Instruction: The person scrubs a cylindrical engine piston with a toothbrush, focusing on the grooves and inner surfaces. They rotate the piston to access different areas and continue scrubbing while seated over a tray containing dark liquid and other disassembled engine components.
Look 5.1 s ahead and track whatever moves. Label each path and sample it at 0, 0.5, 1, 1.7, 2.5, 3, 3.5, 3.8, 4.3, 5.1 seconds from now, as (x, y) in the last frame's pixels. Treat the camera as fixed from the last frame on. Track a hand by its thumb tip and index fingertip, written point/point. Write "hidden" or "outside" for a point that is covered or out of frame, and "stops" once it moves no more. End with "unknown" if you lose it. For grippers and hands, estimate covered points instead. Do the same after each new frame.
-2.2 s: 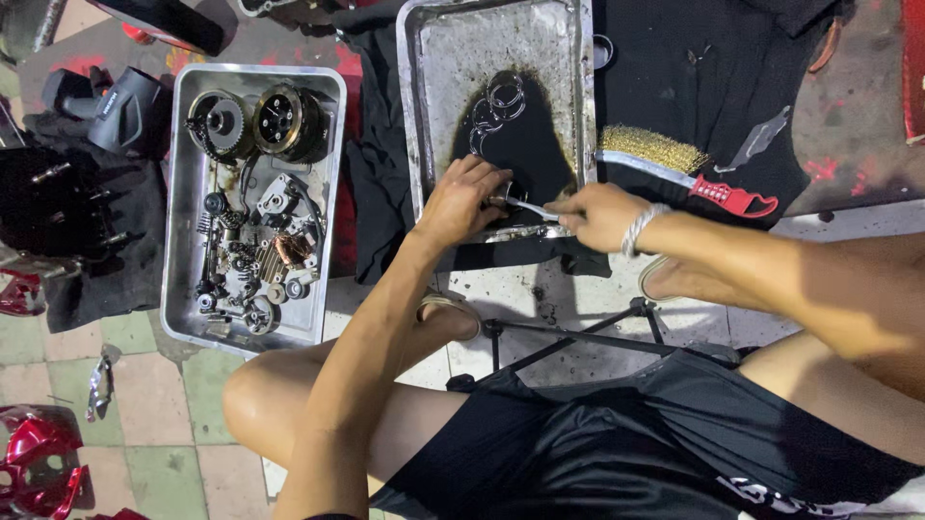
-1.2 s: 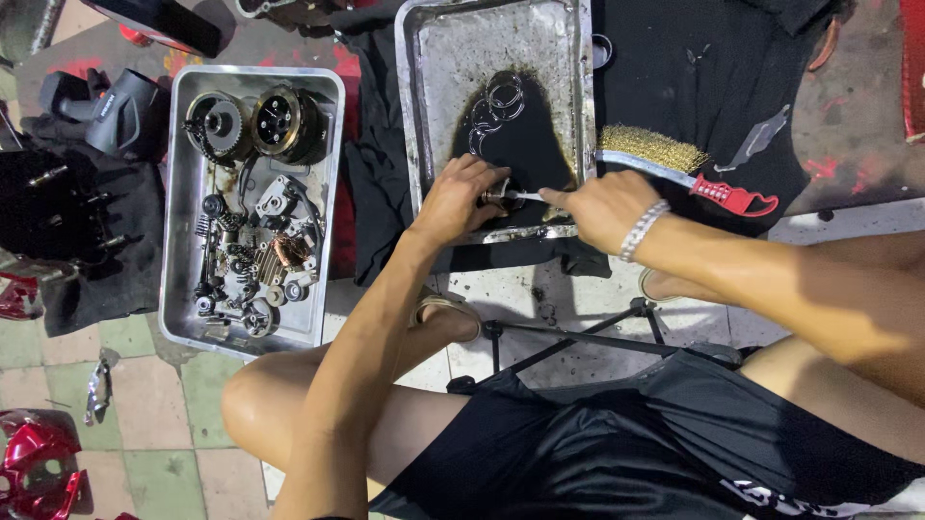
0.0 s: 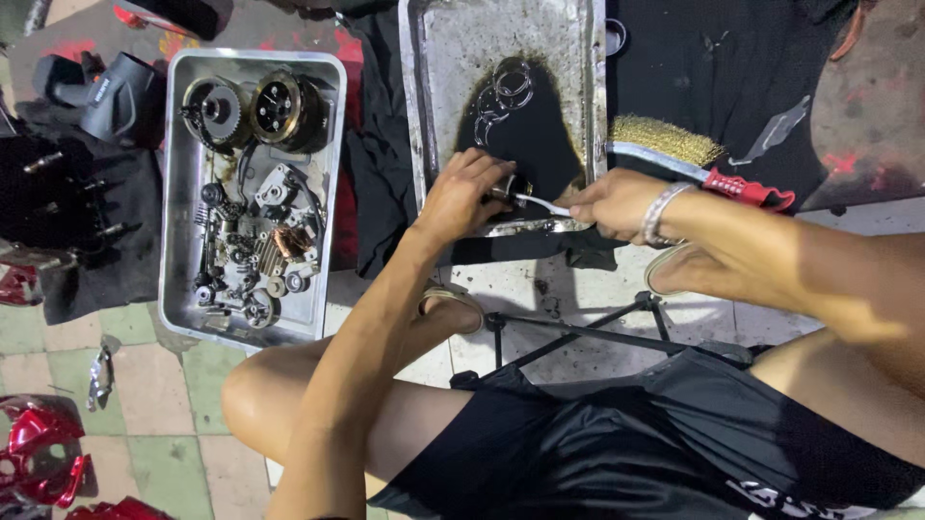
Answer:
metal engine piston: (509, 188) (508, 187) (504, 185) (505, 188) (509, 187) (506, 187) (495, 166) (493, 161) (486, 166) (490, 170)
white toothbrush: (555, 209) (552, 206) (562, 184) (559, 177) (552, 198) (566, 201) (564, 184) stops
left hand: (499, 209)/(512, 166) (502, 209)/(513, 165) (501, 208)/(510, 160) (497, 212)/(508, 164) (505, 210)/(514, 166) (505, 209)/(507, 163) (500, 196)/(482, 147) (508, 186)/(480, 152) (498, 190)/(477, 157) (503, 199)/(479, 150)
right hand: (574, 215)/(557, 212) (570, 209)/(553, 203) (601, 198)/(555, 173) (599, 183)/(550, 171) (565, 201)/(552, 195) (591, 206)/(582, 201) (585, 195)/(567, 183) (572, 183)/(553, 181) (582, 185)/(571, 186) (576, 184)/(568, 186)

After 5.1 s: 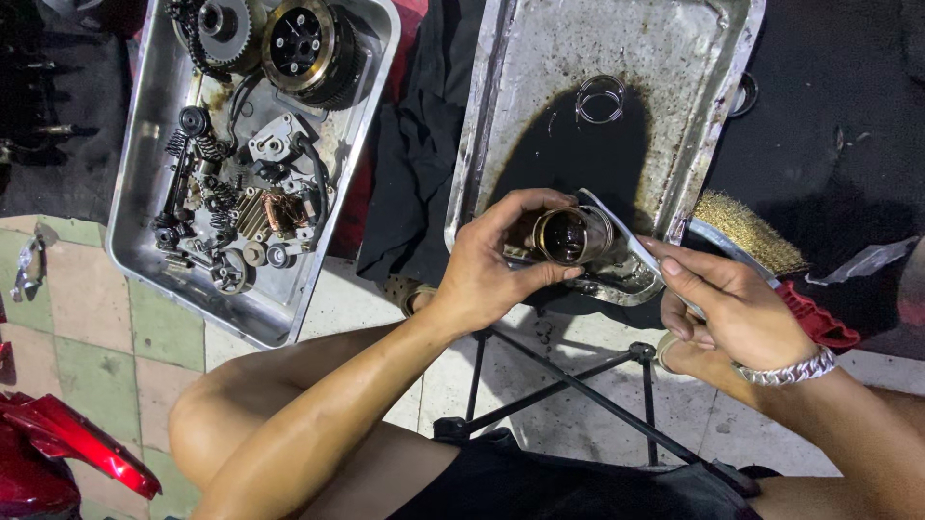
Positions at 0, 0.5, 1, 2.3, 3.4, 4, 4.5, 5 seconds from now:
metal engine piston: (571, 234) (569, 240) (571, 238) (550, 231) (554, 227) (568, 225) (570, 232) (565, 235)
white toothbrush: (639, 250) (639, 250) (638, 250) (642, 248) (618, 239) (612, 249) (614, 256) (612, 260)
left hand: (577, 277)/(565, 204) (575, 278)/(565, 205) (573, 275)/(560, 210) (541, 254)/(546, 208) (531, 246)/(566, 199) (538, 248)/(573, 199) stops
right hand: (658, 264)/(639, 250) (658, 264)/(641, 251) (658, 265)/(639, 251) (655, 276)/(654, 241) (649, 253)/(621, 225) (642, 279)/(618, 238) (640, 282)/(624, 248) (636, 288)/(622, 251)

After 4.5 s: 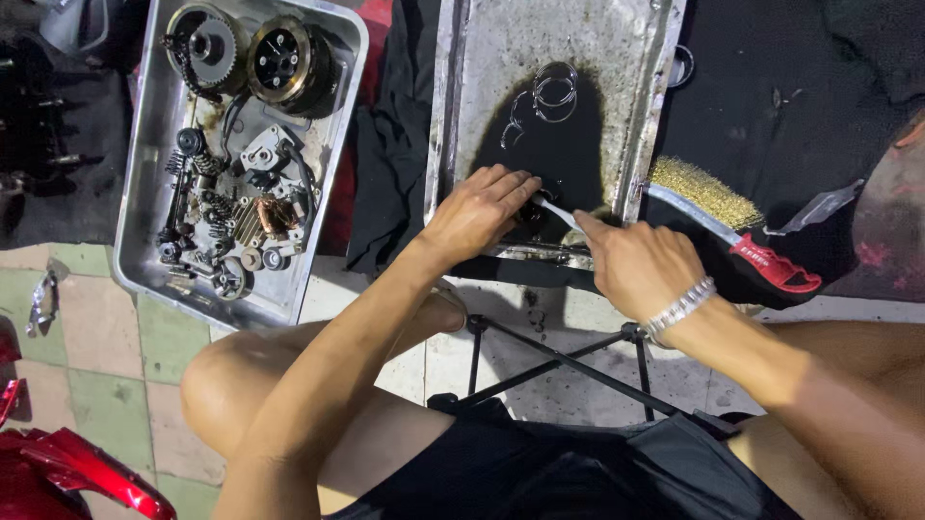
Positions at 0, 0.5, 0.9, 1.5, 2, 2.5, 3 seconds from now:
white toothbrush: (574, 221) (573, 225) (576, 224) (571, 222) (573, 226) (569, 229) (557, 236)
right hand: (598, 240)/(583, 214) (596, 246)/(582, 216) (600, 250)/(585, 216) (588, 241)/(577, 216) (591, 248)/(582, 223) (588, 247)/(578, 225) (578, 253)/(564, 229)

